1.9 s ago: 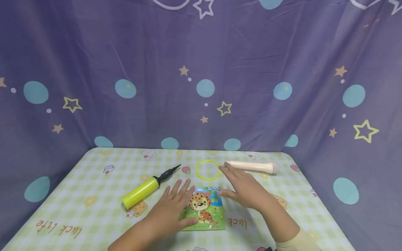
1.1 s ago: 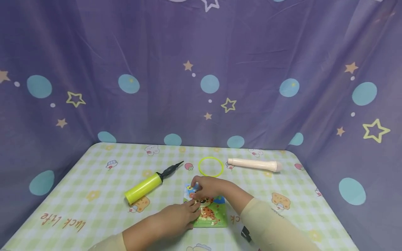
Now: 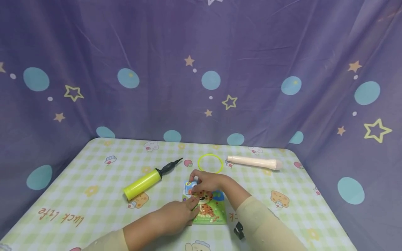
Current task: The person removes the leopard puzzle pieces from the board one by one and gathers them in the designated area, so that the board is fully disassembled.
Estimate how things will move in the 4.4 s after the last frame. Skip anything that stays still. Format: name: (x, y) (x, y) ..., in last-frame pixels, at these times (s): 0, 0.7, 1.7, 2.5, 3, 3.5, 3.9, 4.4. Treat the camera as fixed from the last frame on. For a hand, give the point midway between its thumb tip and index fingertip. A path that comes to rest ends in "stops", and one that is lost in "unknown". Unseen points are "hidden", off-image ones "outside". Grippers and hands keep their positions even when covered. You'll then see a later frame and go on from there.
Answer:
leopard puzzle corner piece with sky and yellow logo: (191, 187) (205, 177) (234, 189) hidden hidden hidden hidden hidden
right hand: (187, 187) (199, 172) (227, 186) (197, 187) (194, 194) (194, 193) (196, 188) (197, 188)

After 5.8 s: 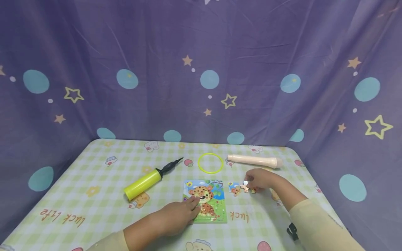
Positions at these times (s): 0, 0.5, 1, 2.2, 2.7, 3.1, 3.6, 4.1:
leopard puzzle corner piece with tree branch: (217, 186) (217, 186) (217, 186) (214, 189) (215, 188) (215, 184) (225, 183) (253, 184)
right hand: (242, 185) (241, 185) (242, 187) (205, 195) (206, 193) (207, 186) (218, 179) (243, 176)

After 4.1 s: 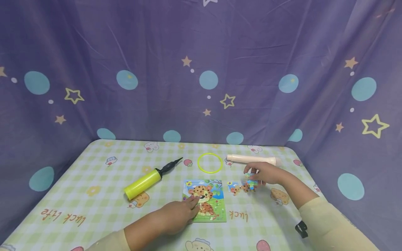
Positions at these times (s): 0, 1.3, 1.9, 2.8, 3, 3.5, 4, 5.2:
leopard puzzle corner piece with tree branch: (252, 183) (263, 187) stops
leopard puzzle edge piece with pond and grass: (218, 198) (218, 198) (218, 198) (214, 199) (214, 199) (218, 197) (247, 193) (267, 201)
right hand: (242, 175) (255, 182) (212, 189) (206, 201) (205, 201) (210, 191) (237, 188) (263, 197)

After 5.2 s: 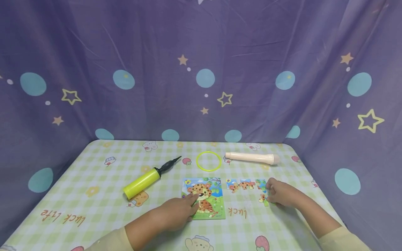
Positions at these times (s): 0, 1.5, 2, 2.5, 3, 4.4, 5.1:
puzzle piece with leopard face: (203, 195) (201, 196) (202, 195) (204, 194) (224, 184) (250, 200) (250, 199)
right hand: (262, 194) (197, 197) (197, 195) (199, 189) (219, 177) (247, 195) (246, 195)

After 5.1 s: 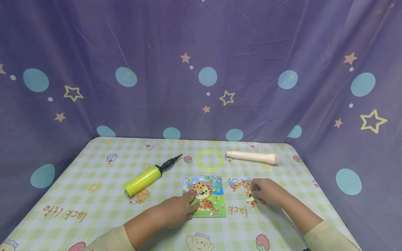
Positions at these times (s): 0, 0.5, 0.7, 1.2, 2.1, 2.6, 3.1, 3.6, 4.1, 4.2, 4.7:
puzzle edge piece with leopard cheek and grass: hidden hidden hidden hidden (193, 196) (194, 195) (194, 193) (206, 187) (236, 197) stops
right hand: (247, 193) (247, 193) (243, 186) (205, 184) (192, 198) (192, 197) (193, 192) (202, 180) (230, 193) (231, 194) (228, 192)

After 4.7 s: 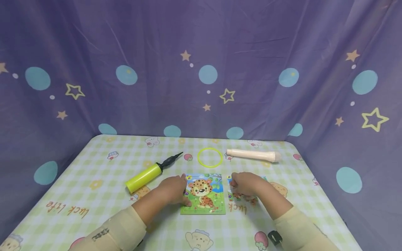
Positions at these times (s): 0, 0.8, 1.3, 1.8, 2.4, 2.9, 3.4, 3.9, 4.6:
green grass puzzle corner piece: (217, 206) (216, 205) (215, 204) (217, 202) (246, 198) (275, 210) stops
right hand: (228, 190) (210, 205) (208, 204) (209, 201) (239, 191) (267, 204) (269, 205) (255, 197) (203, 201)

